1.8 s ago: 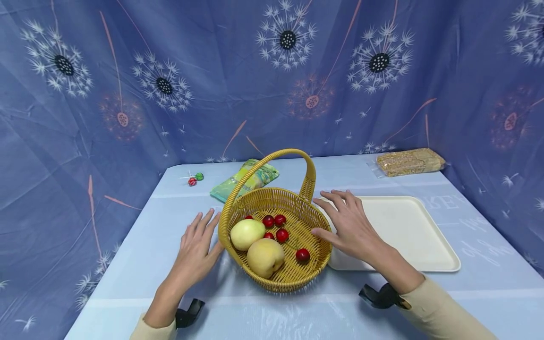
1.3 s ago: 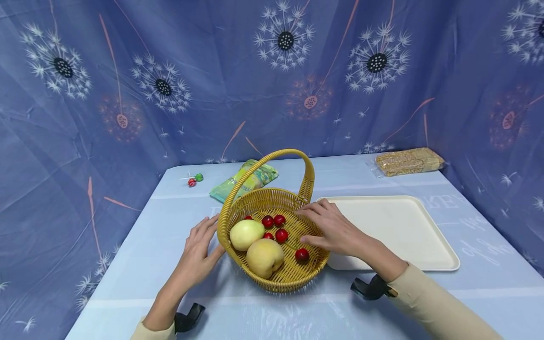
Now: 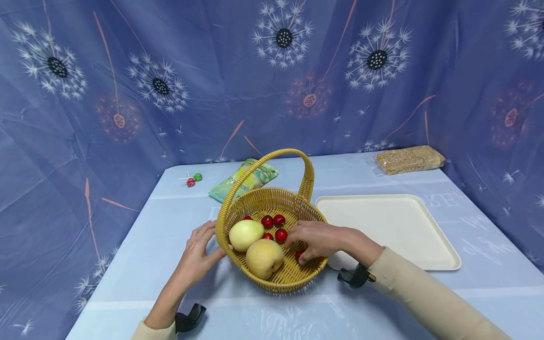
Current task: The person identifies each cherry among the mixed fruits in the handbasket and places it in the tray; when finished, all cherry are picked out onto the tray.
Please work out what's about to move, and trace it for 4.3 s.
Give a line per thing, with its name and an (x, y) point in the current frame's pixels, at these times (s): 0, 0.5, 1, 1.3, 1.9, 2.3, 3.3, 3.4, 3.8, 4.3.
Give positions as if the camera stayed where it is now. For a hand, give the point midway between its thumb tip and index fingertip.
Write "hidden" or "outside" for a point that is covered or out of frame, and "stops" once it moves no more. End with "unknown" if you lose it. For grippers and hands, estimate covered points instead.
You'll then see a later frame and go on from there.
red cherry: (300, 256) (301, 256) (300, 256) (300, 251) (300, 235) (316, 221) (343, 216) (343, 216) (344, 220) (345, 221)
right hand: (293, 260) (296, 263) (298, 264) (296, 261) (295, 242) (313, 226) (342, 217) (342, 218) (343, 222) (343, 223)

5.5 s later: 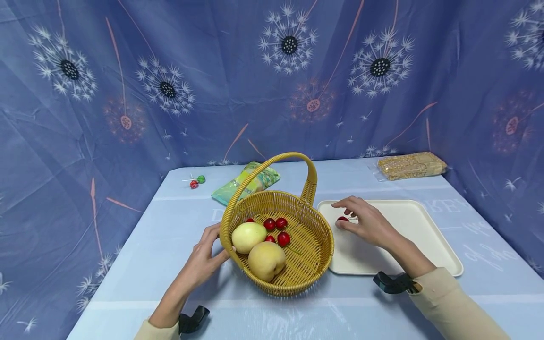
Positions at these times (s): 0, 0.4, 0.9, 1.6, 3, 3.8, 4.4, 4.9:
red cherry: (284, 239) (284, 239) (284, 239) (284, 239) (282, 240) (282, 235) (283, 212) (303, 202)
right hand: (336, 216) (320, 214) (298, 211) (277, 212) (277, 239) (278, 239) (279, 215) (300, 203)

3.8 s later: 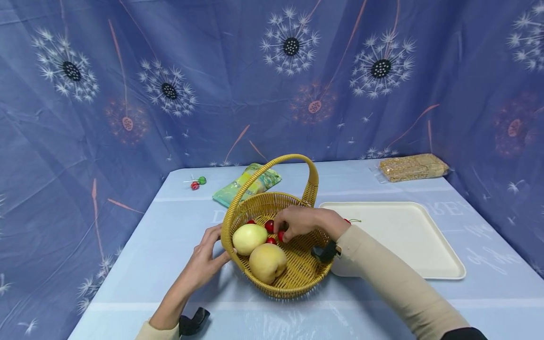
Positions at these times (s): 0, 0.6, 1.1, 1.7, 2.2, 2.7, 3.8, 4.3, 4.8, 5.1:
red cherry: (283, 236) (285, 213) (304, 203) (338, 205) (327, 216) (330, 221) (351, 226) stops
right hand: (279, 240) (280, 217) (302, 205) (341, 207) (347, 216) (329, 222) (350, 226) (335, 209) (303, 206) (285, 205)

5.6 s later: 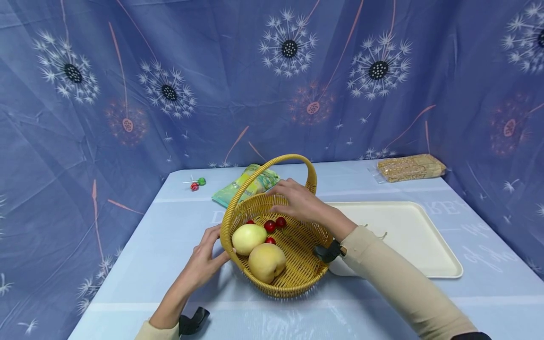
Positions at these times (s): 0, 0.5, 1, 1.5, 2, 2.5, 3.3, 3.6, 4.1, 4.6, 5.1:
red cherry: (280, 223) (280, 223) (281, 223) (281, 223) (281, 222) (279, 210) (324, 200) (345, 206) (362, 218) (364, 224) (364, 225)
right hand: (268, 203) (268, 210) (271, 220) (276, 229) (277, 227) (275, 214) (320, 204) (343, 209) (361, 219) (364, 225) (364, 223)

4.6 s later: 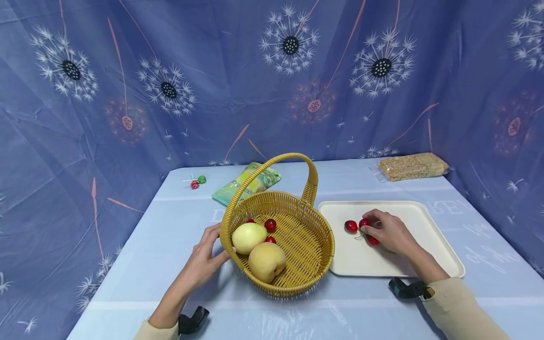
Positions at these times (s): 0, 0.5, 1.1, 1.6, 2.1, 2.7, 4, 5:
right hand: (365, 225) (366, 223) (349, 213) (318, 210) (288, 207) (266, 209) (270, 230) (273, 223)

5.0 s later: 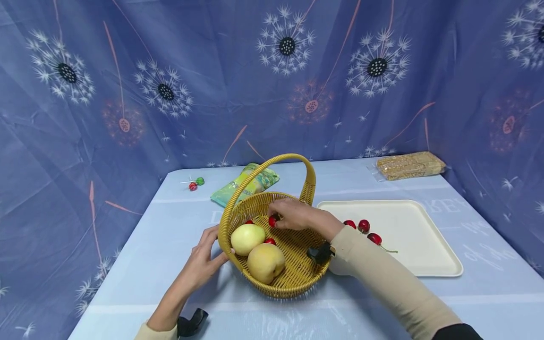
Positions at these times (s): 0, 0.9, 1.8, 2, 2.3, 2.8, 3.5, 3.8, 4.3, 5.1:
red cherry: (274, 220) (292, 208) (360, 209) (372, 215) (382, 224) (380, 229) stops
right hand: (272, 223) (292, 210) (362, 212) (373, 217) (385, 226) (383, 231) (378, 222) (364, 217) (330, 212) (282, 212)

